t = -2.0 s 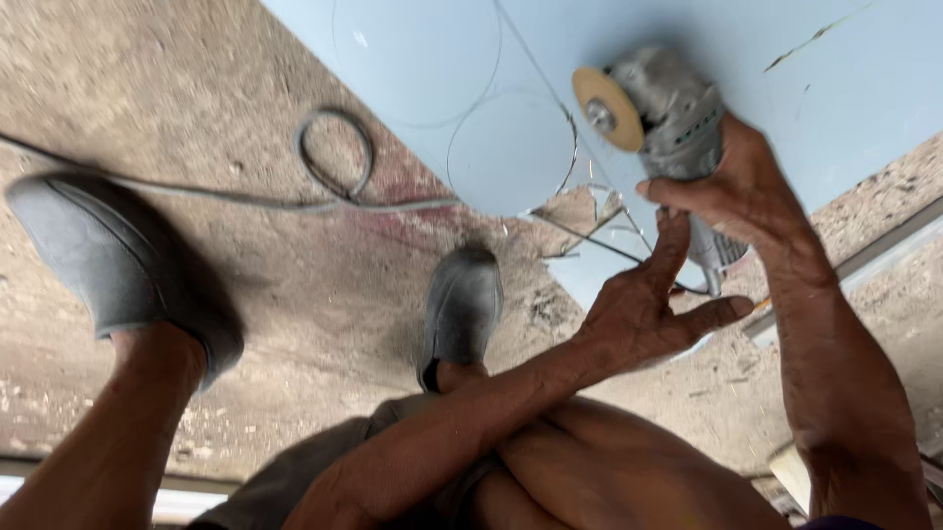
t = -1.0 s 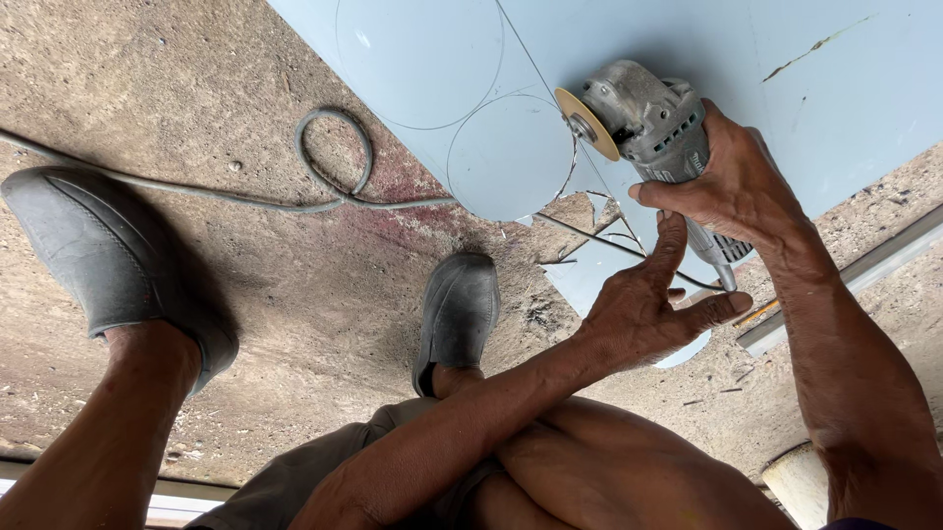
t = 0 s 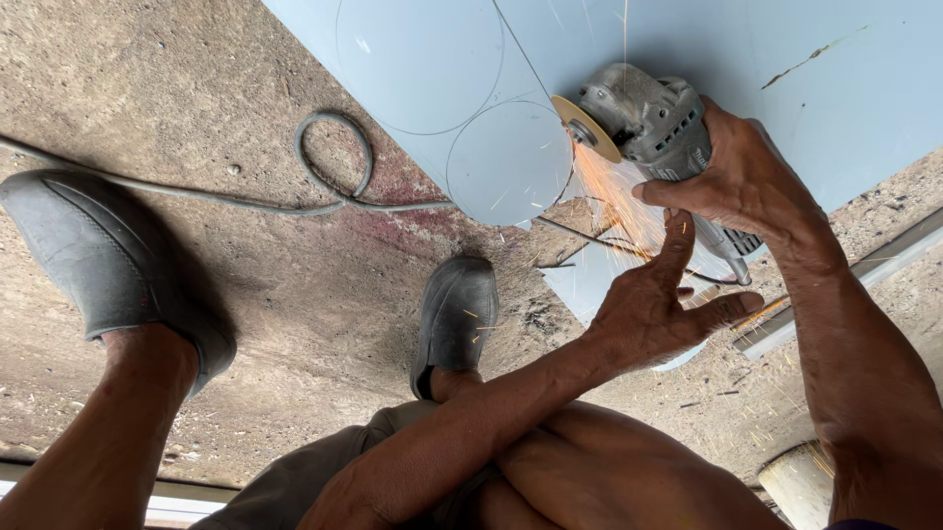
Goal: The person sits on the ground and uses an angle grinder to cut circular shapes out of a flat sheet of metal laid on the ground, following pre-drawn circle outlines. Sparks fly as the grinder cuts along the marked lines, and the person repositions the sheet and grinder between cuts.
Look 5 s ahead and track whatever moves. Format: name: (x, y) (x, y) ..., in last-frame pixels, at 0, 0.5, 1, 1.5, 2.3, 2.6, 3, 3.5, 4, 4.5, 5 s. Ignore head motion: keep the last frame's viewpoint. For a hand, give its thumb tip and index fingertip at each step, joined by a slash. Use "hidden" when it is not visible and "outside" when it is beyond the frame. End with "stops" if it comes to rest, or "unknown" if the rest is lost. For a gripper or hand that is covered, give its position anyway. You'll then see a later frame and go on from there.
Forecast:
grey angle grinder: (670, 147) (666, 137) (669, 138) (692, 159) (650, 205) (649, 202) (645, 207) (643, 212) (655, 207) (652, 196) (654, 195)
left hand: (766, 306)/(678, 203) (766, 302)/(679, 192) (766, 309)/(674, 191) (760, 345)/(680, 235) (696, 365)/(625, 273) (693, 367)/(626, 273) (687, 368)/(623, 272) (679, 374)/(620, 284) (690, 374)/(628, 273) (694, 360)/(626, 264) (696, 367)/(628, 262)
right hand: (643, 203)/(667, 104) (644, 197)/(662, 105) (642, 197)/(659, 103) (657, 218)/(664, 156) (619, 247)/(632, 215) (617, 246)/(628, 215) (612, 246)/(626, 211) (609, 255)/(623, 225) (620, 251)/(637, 211) (617, 242)/(637, 189) (621, 242)/(638, 192)

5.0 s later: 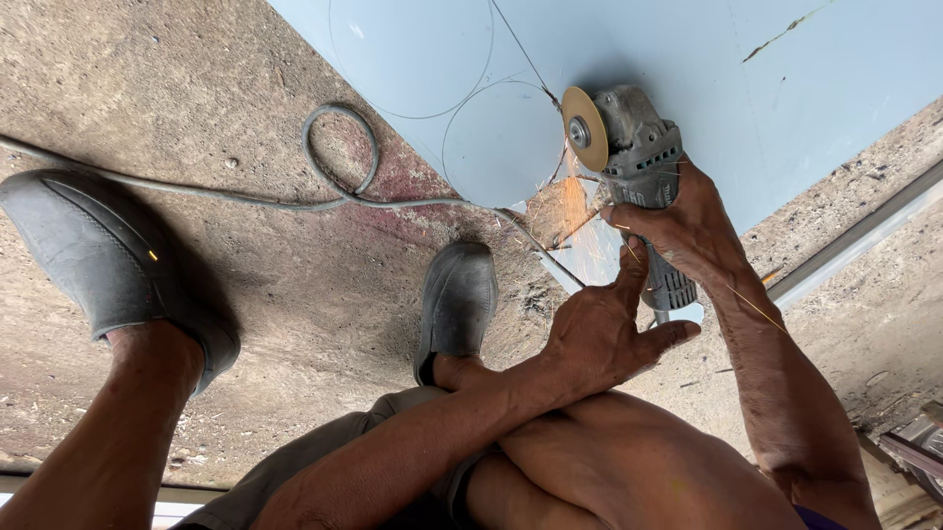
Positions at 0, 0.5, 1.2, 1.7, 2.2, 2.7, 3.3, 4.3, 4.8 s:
grey angle grinder: (644, 172) (655, 162) (655, 152) (652, 144) (653, 144) (656, 137) (652, 140) (587, 254) (581, 255)
left hand: (693, 336)/(622, 240) (713, 332)/(638, 231) (721, 323)/(640, 221) (722, 316)/(640, 208) (725, 318)/(646, 210) (741, 305)/(654, 191) (723, 314)/(646, 213) (564, 359)/(535, 271) (553, 356)/(525, 275)
right hand: (614, 220)/(628, 171) (626, 216)/(643, 152) (631, 208)/(649, 138) (626, 202)/(643, 135) (632, 203)/(648, 138) (631, 195)/(649, 128) (623, 196)/(640, 126) (551, 281)/(567, 254) (540, 276)/(557, 254)

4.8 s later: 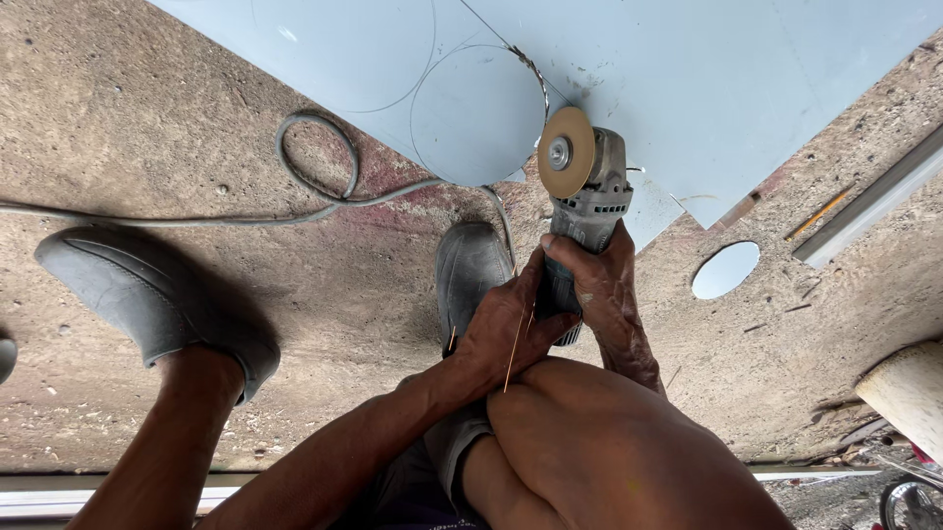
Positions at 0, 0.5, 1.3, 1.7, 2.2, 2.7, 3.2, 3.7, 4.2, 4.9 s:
grey angle grinder: (589, 212) (652, 197) (596, 255) (564, 252) (564, 248) (583, 229) (585, 229) (588, 223) (599, 222) (604, 212)
left hand: (572, 322)/(534, 242) (615, 317)/(590, 256) (589, 379)/(544, 300) (564, 355)/(522, 281) (564, 352)/(522, 282) (586, 346)/(542, 277) (589, 359)/(556, 276) (597, 349)/(548, 271) (615, 349)/(554, 264) (618, 347)/(567, 269)
right hand: (548, 241)/(567, 214) (605, 228)/(606, 207) (556, 276)/(573, 256) (526, 275)/(549, 247) (525, 269)/(552, 239) (543, 252)/(567, 224) (542, 250)/(567, 223) (547, 249)/(570, 222) (559, 249)/(581, 221) (564, 247)/(593, 209)

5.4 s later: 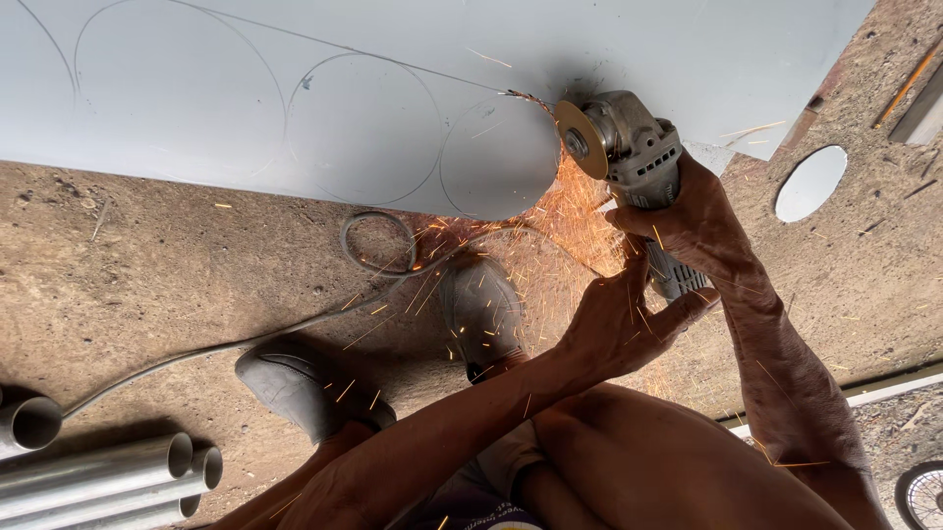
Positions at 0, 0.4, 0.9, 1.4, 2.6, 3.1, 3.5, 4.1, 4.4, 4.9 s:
grey angle grinder: (644, 174) (665, 162) (651, 170) (650, 166) (659, 138) (665, 134) (667, 126) (661, 110) (661, 113) (677, 108)
left hand: (706, 303)/(627, 227) (727, 309)/(642, 220) (722, 302)/(629, 224) (719, 305)/(631, 221) (749, 280)/(652, 195) (755, 287)/(656, 204) (774, 269)/(668, 189) (776, 253)/(655, 167) (771, 261)/(654, 174) (787, 270)/(675, 175)
right hand: (611, 220)/(629, 163) (633, 217)/(653, 160) (621, 220)/(642, 161) (618, 218)/(639, 159) (632, 195)/(657, 121) (638, 195)/(658, 114) (643, 186)/(669, 107) (642, 175)/(656, 98) (637, 177)/(650, 99) (652, 174)/(660, 87)

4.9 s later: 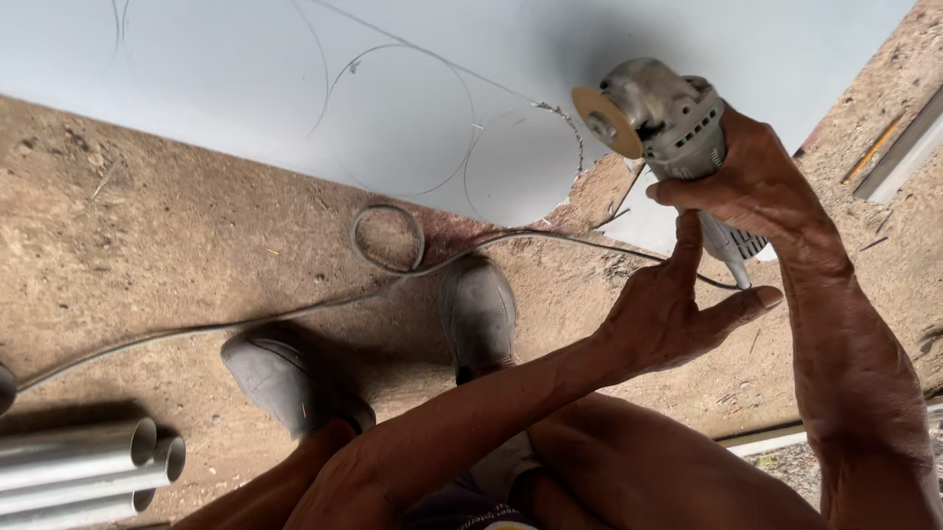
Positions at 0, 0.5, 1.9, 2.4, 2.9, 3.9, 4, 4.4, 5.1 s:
grey angle grinder: (685, 144) (672, 145) hidden (819, 399) (626, 277) (593, 252) (596, 244) (602, 237) (598, 229)
grey power cord: (407, 274) (407, 274) (407, 274) (425, 311) (391, 314) (355, 353) stops
left hand: (776, 301)/(675, 206) (775, 289)/(671, 202) (588, 345)/(604, 273) (620, 395)/(617, 352) (459, 338)/(442, 281) (600, 358)/(567, 283) (615, 354)/(575, 275) (640, 343)/(593, 262) (641, 333)/(596, 259)

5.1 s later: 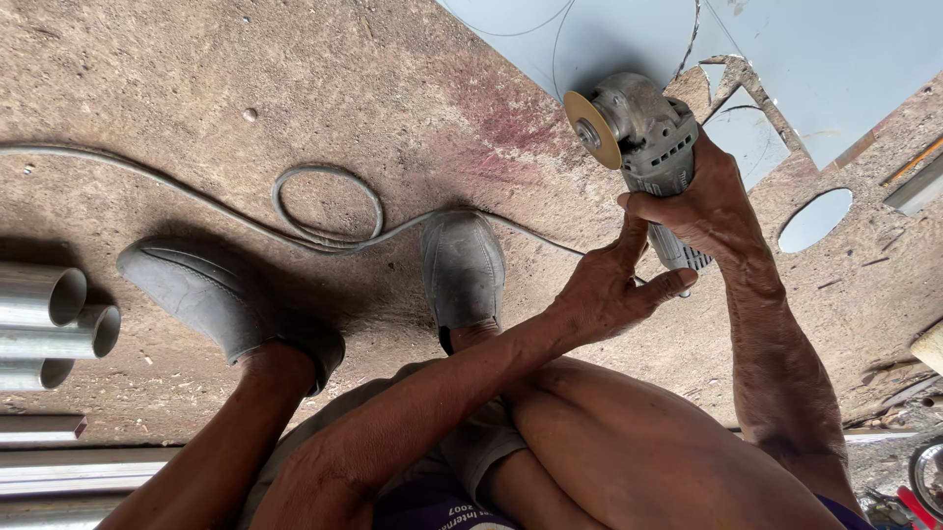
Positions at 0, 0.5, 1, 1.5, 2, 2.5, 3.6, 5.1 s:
grey angle grinder: (659, 163) (664, 154) (662, 149) (659, 153) (657, 149) (653, 152) (645, 152) (641, 149)
left hand: (690, 279)/(644, 199) (705, 270)/(653, 194) (714, 263)/(656, 191) (716, 268)/(653, 198) (713, 265)/(655, 190) (703, 272)/(644, 205) (696, 276)/(630, 210) (699, 277)/(622, 207)
right hand: (628, 208)/(659, 125) (632, 199)/(660, 122) (633, 192)/(660, 117) (629, 198)/(656, 123) (625, 194)/(652, 123) (619, 198)/(652, 123) (610, 197)/(641, 132) (602, 195)/(634, 118)

